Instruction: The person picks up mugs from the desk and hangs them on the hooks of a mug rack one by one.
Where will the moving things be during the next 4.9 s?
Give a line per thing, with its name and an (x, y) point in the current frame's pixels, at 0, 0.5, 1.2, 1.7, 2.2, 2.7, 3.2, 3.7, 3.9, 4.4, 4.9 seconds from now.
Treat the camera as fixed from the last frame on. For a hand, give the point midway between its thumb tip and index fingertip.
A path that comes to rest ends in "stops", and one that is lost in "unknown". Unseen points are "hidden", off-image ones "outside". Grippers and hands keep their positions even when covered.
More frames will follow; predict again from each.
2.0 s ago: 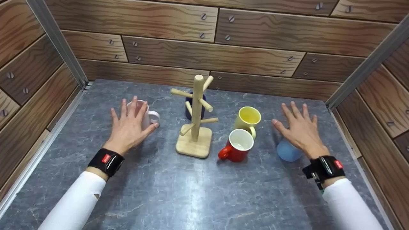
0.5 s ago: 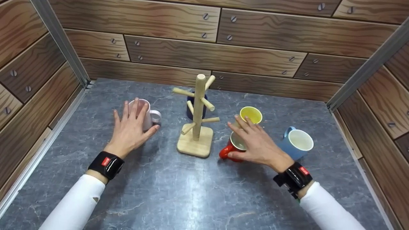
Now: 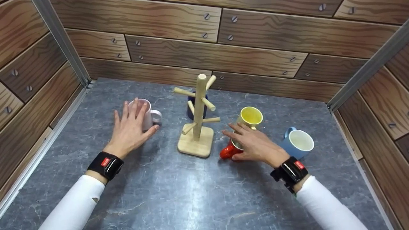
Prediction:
red mug: (235, 149) (235, 150) (227, 149) (216, 150) (201, 156) (195, 152) (190, 146) (192, 141) stops
left hand: (160, 117) (159, 119) (174, 124) (182, 135) (200, 157) (198, 155) (190, 146) (190, 142) (191, 143) (190, 140) (190, 137)
right hand: (233, 147) (236, 150) (233, 146) (226, 144) (209, 149) (205, 148) (202, 145) (202, 141) stops

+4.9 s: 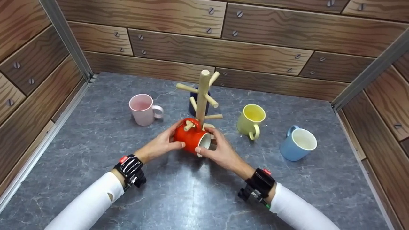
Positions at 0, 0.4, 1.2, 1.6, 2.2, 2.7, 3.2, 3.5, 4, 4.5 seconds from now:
light blue mug: (298, 144) (298, 144) (298, 144) (298, 144) (298, 144) (298, 144) (298, 144) (294, 146) (295, 144) (283, 143)
left hand: (192, 134) (189, 130) (180, 118) (178, 120) (169, 120) (170, 121) (172, 122) unknown
right hand: (206, 140) (212, 140) (240, 134) (262, 133) (291, 130) (294, 130) (297, 135) (297, 137) (295, 135) (283, 134)

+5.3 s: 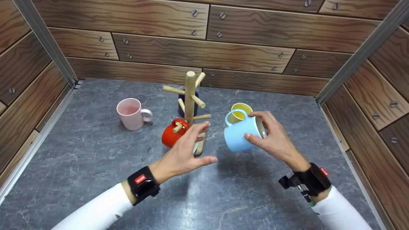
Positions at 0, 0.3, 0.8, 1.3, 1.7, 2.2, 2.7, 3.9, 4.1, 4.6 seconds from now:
light blue mug: (244, 134) (241, 135) (235, 134) (231, 132) (227, 128) (218, 120) (211, 117) (202, 117) stops
left hand: (219, 144) (227, 137) (232, 136) (230, 136) (225, 133) (218, 128) (211, 125) (200, 123) (196, 120) (188, 93)
right hand: (252, 128) (248, 128) (243, 129) (240, 127) (239, 123) (232, 115) (223, 111) (216, 110) (218, 111) (233, 108)

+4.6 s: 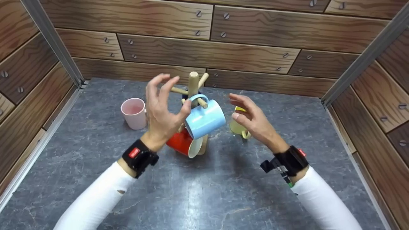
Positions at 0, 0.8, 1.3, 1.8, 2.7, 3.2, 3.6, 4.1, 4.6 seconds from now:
red mug: (184, 143) (184, 143) (185, 139) (191, 139) stops
wooden mug rack: (194, 105) (195, 106) (200, 106) (210, 109) (217, 111) stops
left hand: (191, 93) (205, 81) (210, 81) (222, 82) (228, 80) (190, 84) (178, 102) (174, 114) (172, 120)
right hand: (236, 108) (248, 110) (253, 115) (257, 116) (254, 119) (249, 117) (245, 115) (240, 114) (238, 111)

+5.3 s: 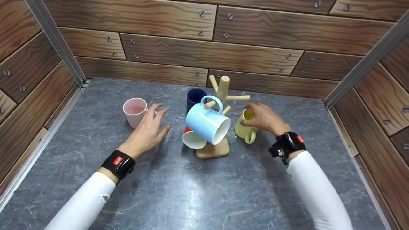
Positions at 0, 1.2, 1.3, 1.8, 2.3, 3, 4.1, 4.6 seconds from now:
yellow mug: (246, 125) (246, 137) (245, 139) (242, 146) (237, 152) (233, 154) (235, 149) (229, 148)
left hand: (175, 121) (178, 128) (180, 131) (200, 155) (224, 163) (231, 158) (231, 152) (226, 152)
right hand: (247, 119) (256, 127) (255, 129) (253, 136) (245, 139) (240, 140) (241, 135) (236, 135)

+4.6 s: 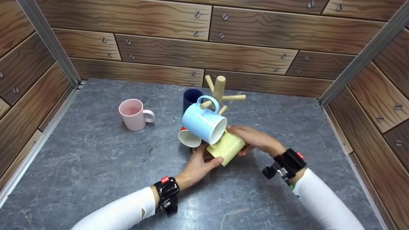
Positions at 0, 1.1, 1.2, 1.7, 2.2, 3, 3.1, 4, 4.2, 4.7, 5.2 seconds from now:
yellow mug: (226, 148) (220, 146) (219, 147) (219, 146) (219, 146) (219, 146) (219, 146) (219, 146) (219, 146) (217, 148) (211, 149)
wooden mug rack: (216, 112) (216, 112) (216, 112) (216, 112) (216, 112) (216, 112) (216, 112) (216, 112) (216, 111) (219, 112) (223, 117)
left hand: (223, 151) (216, 151) (215, 151) (204, 155) (190, 139) (208, 108) (210, 107) (212, 111) (213, 111) (209, 107) (211, 99)
right hand: (233, 134) (231, 132) (231, 132) (243, 126) (253, 118) (260, 87) (257, 83) (226, 83) (226, 84) (229, 86) (235, 88)

